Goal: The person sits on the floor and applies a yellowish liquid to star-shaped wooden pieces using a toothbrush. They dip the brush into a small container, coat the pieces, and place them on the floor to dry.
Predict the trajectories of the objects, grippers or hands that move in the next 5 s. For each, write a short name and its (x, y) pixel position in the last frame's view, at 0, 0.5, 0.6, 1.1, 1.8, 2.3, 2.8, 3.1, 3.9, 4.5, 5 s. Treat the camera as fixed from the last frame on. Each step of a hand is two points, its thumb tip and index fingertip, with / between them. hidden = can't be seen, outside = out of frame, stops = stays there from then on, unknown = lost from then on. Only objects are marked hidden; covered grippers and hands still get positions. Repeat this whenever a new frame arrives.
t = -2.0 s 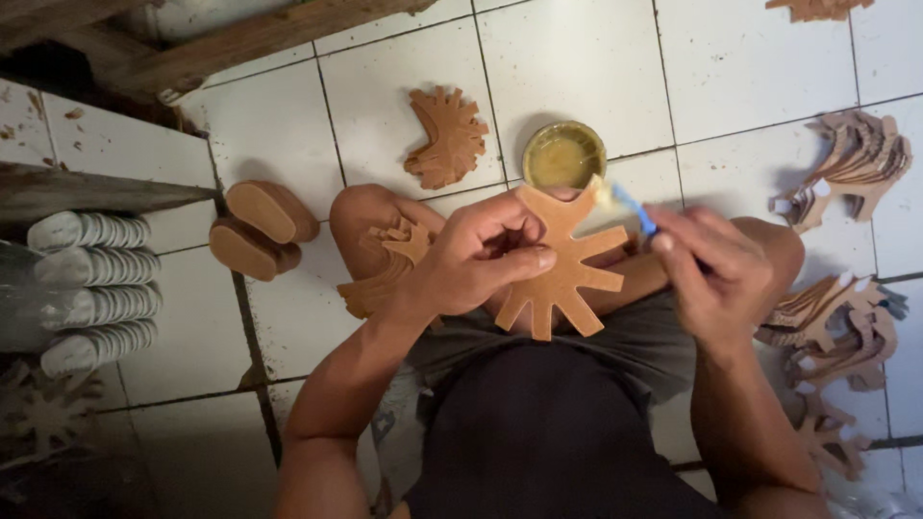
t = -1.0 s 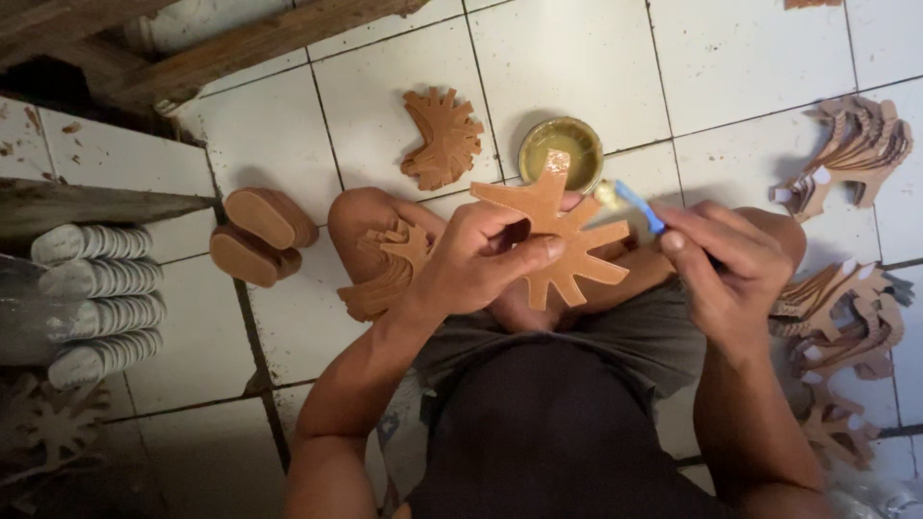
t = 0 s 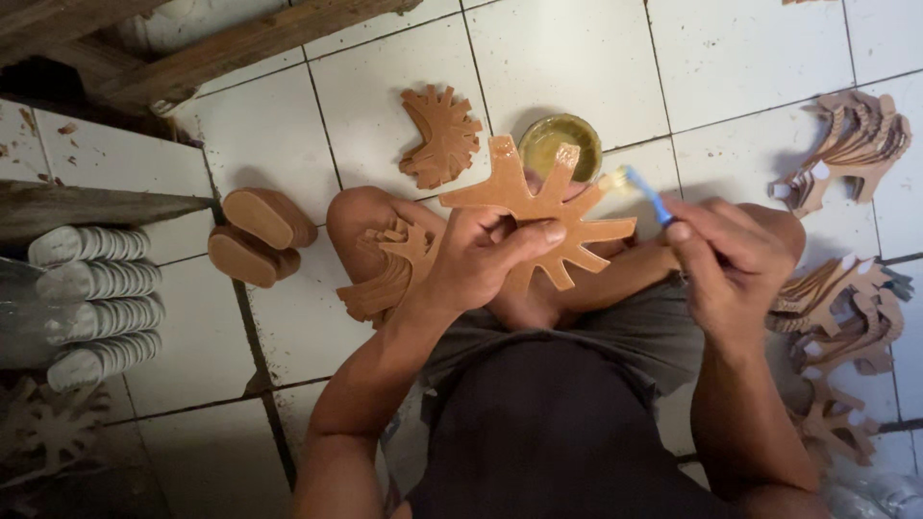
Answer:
blue toothbrush: (660, 211) (742, 184) (698, 213) (650, 218) (578, 158) (721, 157) (640, 193) (647, 198) (652, 209) (685, 175) (800, 152)
tan star-shaped cutout: (542, 219) (513, 201) (520, 199) (524, 205) (472, 193) (446, 172) (517, 178) (518, 178) (503, 159) (509, 157) (485, 145)
left hand: (554, 230)/(569, 196) (544, 212)/(545, 187) (542, 209)/(542, 180) (548, 210)/(540, 176) (490, 198)/(506, 174) (486, 196)/(488, 178) (556, 191)/(566, 177) (554, 200)/(566, 179) (542, 176)/(525, 117) (545, 179)/(552, 149) (521, 168)/(526, 144)
right hand: (675, 225)/(674, 202) (745, 207)/(737, 188) (718, 221)/(709, 206) (670, 227)/(666, 205) (588, 169)/(586, 156) (732, 172)/(736, 168) (655, 206)/(649, 189) (659, 212)/(658, 190) (659, 221)/(657, 196) (684, 201)/(669, 182) (778, 180)/(771, 149)

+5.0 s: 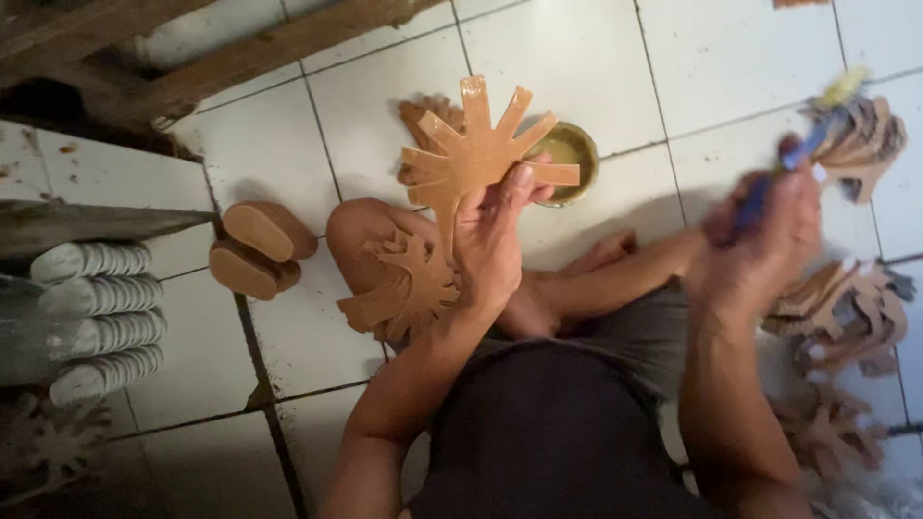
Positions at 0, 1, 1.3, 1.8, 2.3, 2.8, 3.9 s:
blue toothbrush: (796, 156) (645, 212) (749, 166) (811, 180) (803, 173) (785, 180) (805, 156)
tan star-shaped cutout: (482, 156) (508, 150) (539, 129) (673, 81) outside outside outside
left hand: (518, 177)/(523, 153) (550, 169)/(563, 153) (560, 170)/(559, 155) (635, 112)/(637, 114) outside/(749, 6) outside (684, 79)/(683, 79)
right hand: (775, 184)/(767, 153) (658, 225)/(655, 203) (754, 182)/(734, 173) (809, 194)/(802, 184) (803, 185)/(799, 177) (786, 191)/(792, 180) (808, 168)/(799, 166)

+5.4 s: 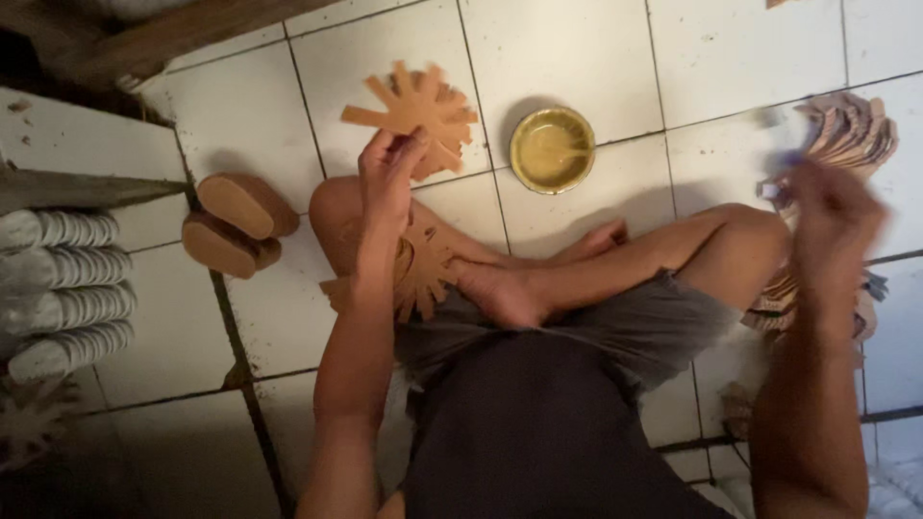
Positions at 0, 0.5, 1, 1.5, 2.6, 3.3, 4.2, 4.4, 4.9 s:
blue toothbrush: (789, 157) (687, 185) (651, 192) (663, 170) (711, 168) (682, 225) (653, 212) (660, 226) (725, 176)
tan star-shaped cutout: (414, 115) (556, 200) (546, 257) (548, 264) (549, 236) (547, 230) (534, 223) (534, 219) (518, 205)
left hand: (425, 132)/(420, 124) (543, 193)/(549, 176) (544, 239)/(570, 187) (547, 246)/(572, 194) (548, 237)/(556, 186) (556, 239)/(582, 197) (540, 238)/(566, 191) (538, 236)/(561, 184) (529, 222)/(548, 179)
right hand: (801, 183)/(797, 168) (700, 204)/(695, 182) (661, 213)/(662, 189) (689, 203)/(687, 182) (721, 193)/(718, 172) (688, 235)/(688, 209) (673, 224)/(675, 205) (678, 238)/(677, 219) (727, 207)/(720, 185)

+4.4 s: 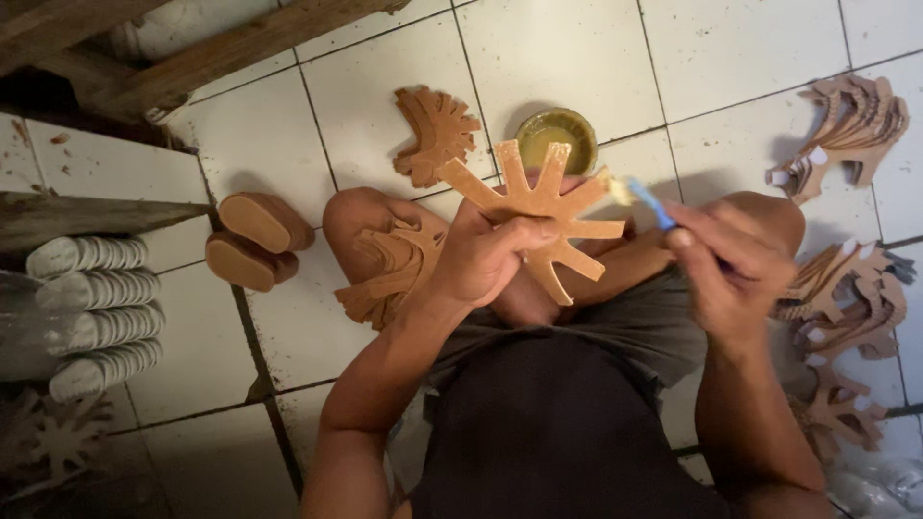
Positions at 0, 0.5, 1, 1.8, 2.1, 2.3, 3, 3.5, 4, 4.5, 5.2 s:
blue toothbrush: (660, 213) (722, 159) (641, 200) (561, 154) (610, 172) (729, 157) (644, 182) (787, 141) (638, 179) (639, 192) (791, 179)
tan star-shaped cutout: (535, 213) (518, 201) (527, 195) (492, 191) (463, 174) (470, 161) (514, 158) (484, 149) (483, 144) (502, 152) (508, 105)
left hand: (540, 229)/(560, 178) (530, 216)/(547, 174) (542, 198)/(544, 150) (496, 206)/(503, 187) (484, 192)/(479, 152) (499, 179)/(497, 137) (542, 176)/(538, 133) (519, 179)/(502, 121) (524, 163)/(495, 96) (536, 174)/(512, 106) (501, 138)/(502, 119)
right hand: (680, 224)/(677, 205) (727, 190)/(718, 169) (656, 215)/(655, 193) (574, 169)/(573, 158) (628, 191)/(624, 178) (735, 182)/(735, 165) (664, 203)/(662, 177) (773, 162)/(770, 138) (655, 205)/(652, 182) (662, 205)/(659, 185) (791, 194)/(771, 200)

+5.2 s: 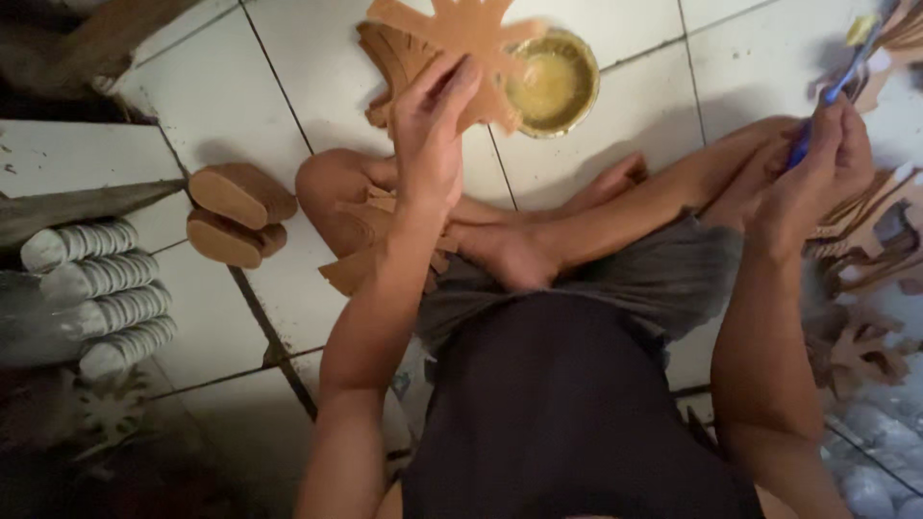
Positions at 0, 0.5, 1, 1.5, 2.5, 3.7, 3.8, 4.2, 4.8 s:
blue toothbrush: (835, 89) (868, 71) (859, 69) (846, 68) (843, 58) (852, 52) (852, 48) (836, 52) (615, 98)
tan star-shaped cutout: (469, 36) outside outside outside outside outside stops
left hand: (468, 79)/(467, 54) outside outside outside outside outside outside (567, 23)/(566, 35) (467, 247)/(485, 224)
right hand: (834, 109)/(808, 119) (857, 98)/(858, 80) (856, 88)/(857, 78) (847, 83)/(850, 73) (846, 76)/(843, 69) (857, 69)/(852, 65) (853, 70)/(847, 66) (839, 71)/(821, 72) (628, 115)/(624, 110)

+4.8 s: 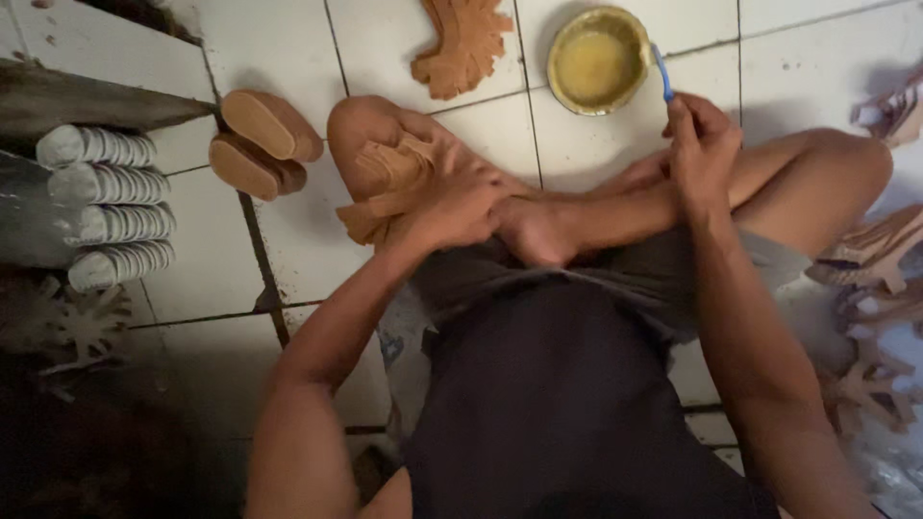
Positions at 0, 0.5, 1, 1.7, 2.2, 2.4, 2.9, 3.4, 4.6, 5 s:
blue toothbrush: (666, 87) (660, 93) (659, 82) (679, 78) (690, 77) (683, 81) (675, 78) (687, 76) hidden (682, 101)
tan star-shaped cutout: hidden hidden hidden hidden hidden hidden hidden hidden (446, 153) (556, 156)
left hand: (492, 213)/(514, 194) (493, 218)/(508, 209) (507, 53)/outside outside outside outside (477, 12)/(472, 21) (551, 232)/(545, 199) (435, 150)/(441, 138) (553, 132)/(554, 113)
right hand: (677, 104)/(673, 101) (670, 108)/(669, 98) (668, 100)/(668, 87) (685, 94)/(686, 82) (696, 91)/(695, 79) (690, 92)/(690, 81) (682, 89)/(682, 79) (693, 96)/(684, 94) outside/(921, 139) (695, 123)/(703, 88)

